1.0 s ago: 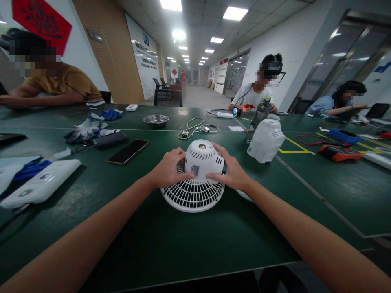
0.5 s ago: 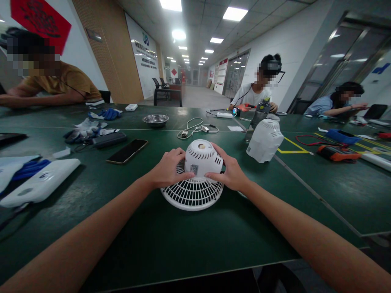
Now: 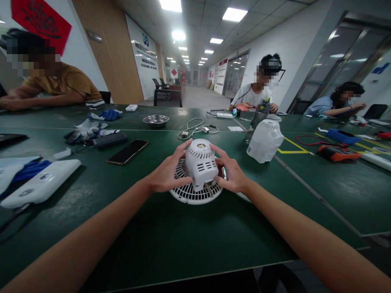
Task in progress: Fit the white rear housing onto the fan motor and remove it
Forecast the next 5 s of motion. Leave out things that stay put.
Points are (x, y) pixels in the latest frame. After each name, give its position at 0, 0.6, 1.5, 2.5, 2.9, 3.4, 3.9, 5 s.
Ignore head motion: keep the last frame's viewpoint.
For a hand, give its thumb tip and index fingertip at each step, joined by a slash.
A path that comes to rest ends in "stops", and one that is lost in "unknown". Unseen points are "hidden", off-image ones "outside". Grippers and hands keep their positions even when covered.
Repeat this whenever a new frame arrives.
white fan grille with motor: (195, 181) (197, 179) (197, 179) (194, 176) (192, 168) (198, 159) (198, 160) (191, 155)
white rear motor housing: (201, 162) (201, 164) (201, 165) (205, 157) (213, 148) (214, 153) (226, 148) (238, 152)
left hand: (192, 175)/(191, 140) (199, 183)/(197, 146) (195, 190)/(196, 147) (178, 153)/(182, 151) (160, 143)/(172, 142) (183, 157)/(181, 158) (183, 157)/(180, 159) (179, 157)/(176, 157)
right hand: (213, 178)/(211, 145) (213, 182)/(206, 147) (211, 183)/(205, 149) (210, 179)/(214, 141) (214, 167)/(222, 138) (216, 159)/(209, 161) (225, 153)/(234, 138) (256, 150)/(277, 138)

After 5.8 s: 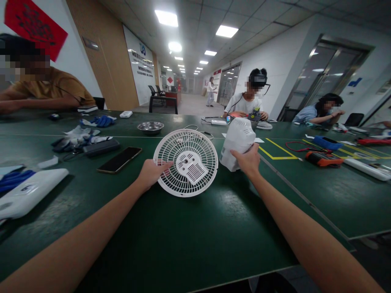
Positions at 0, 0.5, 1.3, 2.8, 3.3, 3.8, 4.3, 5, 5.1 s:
white fan grille with motor: (186, 163) (185, 163) (185, 162) (192, 159) (185, 175) (185, 181) (186, 182) (186, 185) (185, 186)
white rear motor housing: hidden hidden (242, 131) (214, 154) (214, 154) (214, 154) (214, 155) (191, 159) (190, 162)
stack of white housings: (239, 142) (257, 143) (254, 150) stops
left hand: (173, 164)/(170, 164) (173, 163)/(170, 164) (173, 164)/(170, 165) (171, 155)/(172, 160) (160, 151)/(168, 162) (173, 161)/(175, 165) (174, 164)/(176, 158) (179, 170)/(182, 159) (179, 171)/(183, 157)
right hand: (232, 150)/(249, 144) (254, 149)/(270, 142) (242, 148)/(255, 136) (211, 161)/(210, 161) (201, 173)/(212, 165) (211, 165)/(215, 156) (218, 165)/(226, 150) (204, 174)/(211, 150) (203, 176)/(208, 152)

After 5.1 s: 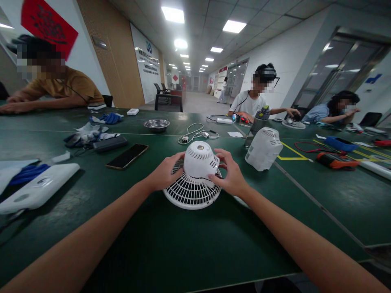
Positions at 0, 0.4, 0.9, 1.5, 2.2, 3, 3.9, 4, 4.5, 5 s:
white fan grille with motor: (192, 184) (190, 193) (190, 193) (191, 192) (197, 185) (196, 185) (196, 184) (196, 182) (195, 181) (198, 160)
white rear motor housing: (201, 160) (202, 167) (202, 166) (202, 167) (200, 168) (200, 170) (203, 168) (205, 164) (206, 162) (214, 164)
left hand: (186, 169)/(190, 155) (192, 181)/(191, 165) (192, 181)/(191, 165) (194, 182)/(193, 167) (191, 180)/(193, 147) (192, 190)/(195, 152) (193, 185)/(192, 149) (190, 175)/(189, 147) (178, 158)/(179, 157) (178, 155)/(180, 152)
right hand: (210, 175)/(215, 151) (208, 184)/(210, 151) (207, 182)/(209, 150) (208, 182)/(207, 152) (208, 188)/(207, 151) (208, 190)/(204, 156) (214, 186)/(209, 151) (220, 178)/(214, 148) (210, 184)/(215, 147) (218, 164)/(210, 164)

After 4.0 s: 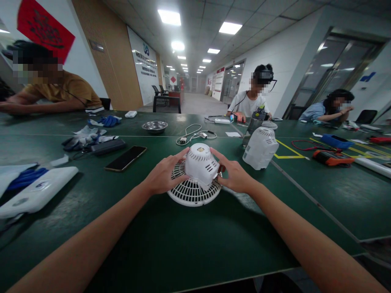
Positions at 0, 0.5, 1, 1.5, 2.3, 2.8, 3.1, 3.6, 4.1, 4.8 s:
white fan grille with motor: (194, 182) (192, 181) (195, 161) (194, 167) (187, 164) stops
white rear motor housing: (202, 164) (202, 162) (211, 164) (212, 163) (236, 157) (236, 157) (236, 157) hidden hidden hidden
stack of white housings: (260, 148) (260, 148) (260, 148) (260, 148) (262, 147) (264, 140) (256, 135) (260, 140) (261, 142) (261, 148)
left hand: (188, 175)/(186, 148) (176, 159)/(177, 158) (176, 156)/(178, 153) (181, 162)/(179, 161) (176, 161)/(173, 161) stops
right hand: (217, 177)/(210, 148) (207, 183)/(211, 147) (215, 164)/(207, 164) (218, 158)/(216, 151) (259, 148)/(272, 134) (254, 149)/(270, 146) (248, 144)/(263, 140) (252, 146)/(268, 143) (258, 144)/(277, 138) (262, 142)/(279, 135)

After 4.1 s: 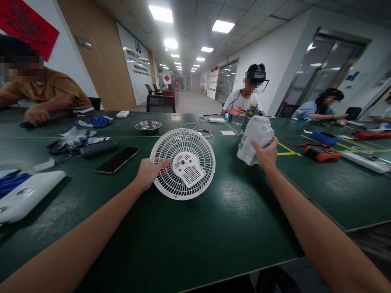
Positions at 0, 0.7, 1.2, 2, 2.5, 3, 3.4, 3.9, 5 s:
white fan grille with motor: (183, 164) (183, 164) (183, 163) (182, 163) (180, 155) (176, 174) (180, 178) (183, 181) (181, 182)
white rear motor housing: hidden (262, 130) (224, 138) (208, 151) (208, 151) (208, 151) (208, 151) (208, 152) (191, 159)
left hand: (171, 161)/(168, 161) (171, 161)/(168, 161) (171, 161)/(168, 161) (168, 158)/(167, 163) (157, 150)/(161, 157) unknown
right hand: (253, 142)/(271, 136) (256, 140)/(272, 133) (227, 150)/(236, 139) (208, 159)/(204, 172) (204, 162)/(194, 164) (202, 176)/(206, 154) (199, 183)/(202, 161) (211, 163)/(215, 148) (204, 172)/(210, 143)

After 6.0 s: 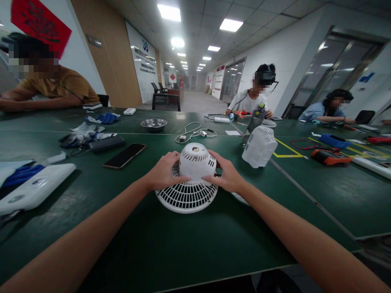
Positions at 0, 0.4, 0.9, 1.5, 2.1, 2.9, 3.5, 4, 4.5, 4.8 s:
white fan grille with motor: (186, 188) (187, 188) (191, 184) (193, 183) (192, 182) (191, 178) stops
left hand: (188, 178)/(188, 161) (187, 178)/(188, 162) (193, 188)/(185, 141) (193, 187)/(190, 147) (191, 176)/(189, 145) (174, 158)/(176, 157) stops
right hand: (204, 178)/(204, 150) (203, 184)/(204, 149) (208, 183)/(204, 149) (209, 183)/(203, 152) (206, 179)/(209, 145) (207, 176)/(212, 147) stops

